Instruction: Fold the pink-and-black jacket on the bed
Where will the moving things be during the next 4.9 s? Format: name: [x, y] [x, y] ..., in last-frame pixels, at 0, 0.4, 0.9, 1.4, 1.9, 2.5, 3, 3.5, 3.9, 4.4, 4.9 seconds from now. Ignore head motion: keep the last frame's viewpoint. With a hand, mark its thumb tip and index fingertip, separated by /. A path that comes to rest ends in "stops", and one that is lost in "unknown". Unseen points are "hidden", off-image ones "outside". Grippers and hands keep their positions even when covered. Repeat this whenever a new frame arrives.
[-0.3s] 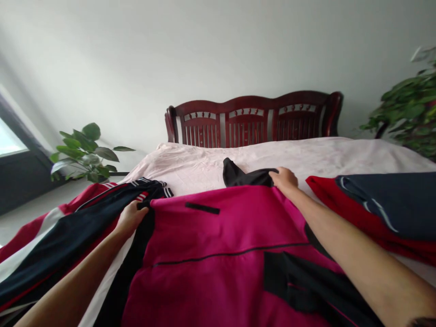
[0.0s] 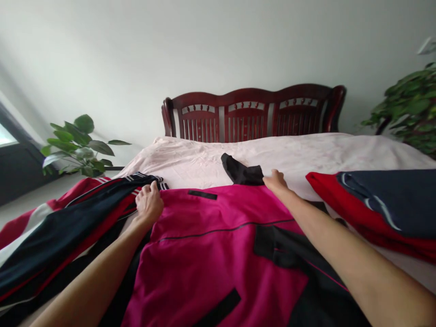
pink-and-black jacket: [225, 250] [222, 252] [222, 252] [223, 263] [226, 247] [228, 244] [229, 229] [227, 231] [224, 261] [226, 255] [224, 255]
left hand: [163, 194]/[160, 183] [177, 225]/[178, 213] outside/[165, 316] outside/[192, 282] [194, 277]/[203, 255] outside [125, 258]/[131, 248] [131, 277]/[133, 257] outside/[97, 316] [101, 324]/[93, 325] [106, 311]/[117, 295]
right hand: [261, 176]/[265, 167] [269, 206]/[266, 199] [350, 283]/[328, 245] [369, 261]/[325, 227] [275, 295]/[262, 279] [324, 269]/[317, 247] [339, 240]/[335, 244] [341, 288]/[331, 268] outside/[354, 294] [341, 304]/[335, 297] [345, 283]/[337, 271]

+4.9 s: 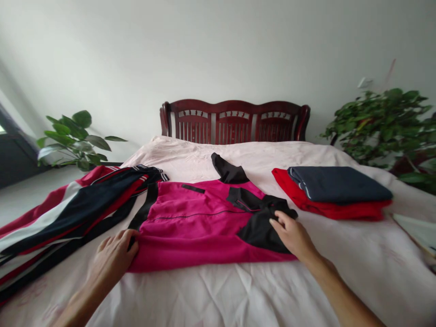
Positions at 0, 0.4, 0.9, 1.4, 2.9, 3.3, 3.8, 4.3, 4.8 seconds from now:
left hand: [137, 239]/[140, 236] [136, 243]/[148, 229] [193, 260]/[200, 246] [193, 239]/[199, 235] [143, 223]/[144, 211] [138, 210]/[134, 204] [128, 194]/[123, 198] [130, 212]/[126, 215] [122, 210]/[116, 201]
right hand: [273, 220]/[272, 218] [268, 223]/[267, 220] [260, 203]/[254, 201] [250, 217]/[241, 209] [251, 245]/[241, 227] [258, 241]/[242, 224] [257, 229]/[248, 220] [259, 227]/[256, 212] [264, 226]/[256, 212]

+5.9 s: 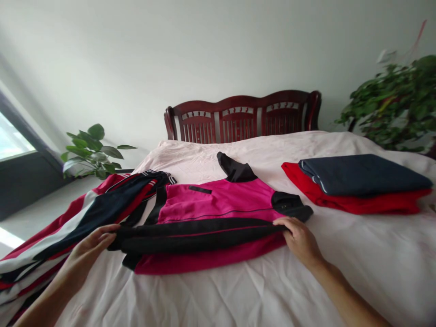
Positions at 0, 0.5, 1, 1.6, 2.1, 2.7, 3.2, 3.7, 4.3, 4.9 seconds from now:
left hand: [118, 232]/[119, 224] [123, 254]/[125, 248] [129, 245]/[125, 246] [128, 247]/[132, 243] [136, 243]/[136, 236] [142, 246]/[139, 245] [145, 245]/[138, 245] [125, 253]/[122, 241] [179, 258]/[186, 235] [175, 207]/[176, 212]
right hand: [286, 228]/[274, 223] [291, 245]/[278, 242] [260, 216]/[255, 217] [231, 225]/[231, 225] [241, 218]/[239, 211] [290, 224]/[287, 224] [278, 220]/[278, 223] [282, 237]/[285, 242] [233, 246]/[227, 226] [238, 201]/[238, 206]

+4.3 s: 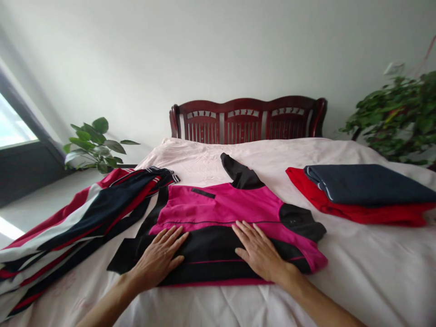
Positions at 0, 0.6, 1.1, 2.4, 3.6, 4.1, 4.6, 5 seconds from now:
pink-and-black jacket: [221, 231] [221, 231] [221, 231] [220, 225] [216, 223] stops
left hand: [183, 256]/[191, 234] [181, 205]/[181, 211] [181, 207]/[182, 203] [169, 187]/[163, 187] [183, 199]/[180, 191] [181, 198]/[179, 190] [180, 197]/[179, 191] [196, 195]/[201, 190]
right hand: [237, 248]/[232, 227] [244, 203]/[243, 208] [209, 191]/[209, 188] [214, 187]/[213, 186] [212, 190]/[211, 183] [203, 202]/[199, 193] [211, 201]/[208, 193] [210, 200]/[209, 195]

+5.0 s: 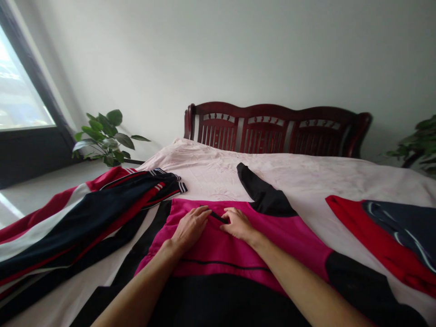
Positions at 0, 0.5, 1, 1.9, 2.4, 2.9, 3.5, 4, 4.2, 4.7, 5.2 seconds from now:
pink-and-black jacket: [230, 263] [230, 266] [229, 266] [231, 265] [230, 265] [230, 265] [230, 262] [237, 266] [237, 267] [234, 282] [237, 281]
left hand: [206, 219]/[213, 211] [204, 228]/[213, 225] [202, 229]/[211, 228] [202, 221]/[205, 219] [193, 219]/[189, 208] [190, 221]/[187, 208] [190, 220]/[188, 208] [183, 207]/[187, 193] [179, 203]/[185, 201] [182, 250]/[192, 236] [219, 268]/[226, 258]
right hand: [222, 227]/[222, 219] [221, 226]/[222, 224] [227, 228]/[219, 223] [222, 223]/[222, 225] [221, 224]/[217, 213] [235, 214]/[234, 207] [266, 199]/[269, 197] [283, 201]/[278, 193] [293, 208]/[288, 196] [293, 218]/[285, 224] [285, 217]/[277, 217]

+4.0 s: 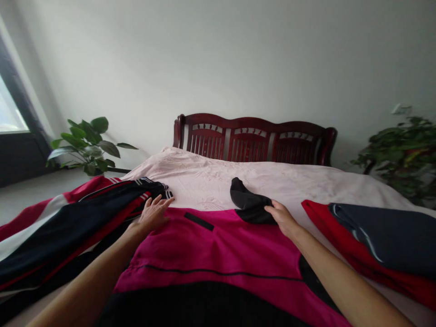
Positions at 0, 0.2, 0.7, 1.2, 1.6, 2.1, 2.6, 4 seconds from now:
pink-and-black jacket: [221, 272] [220, 273] [217, 288] [221, 287] [228, 290] [232, 295] [224, 293] [222, 292]
left hand: [169, 216]/[174, 201] [165, 212]/[171, 210] [166, 259]/[177, 244] [203, 274]/[210, 264] [221, 222]/[218, 224] [190, 218]/[191, 213] [151, 226]/[149, 220] [129, 235]/[131, 232]
right hand: [263, 206]/[260, 199] [271, 212]/[268, 202] [271, 222]/[265, 227] [265, 221]/[258, 222] [281, 278]/[264, 276] [272, 264]/[261, 262] [265, 244]/[272, 258] [231, 269]/[224, 243]

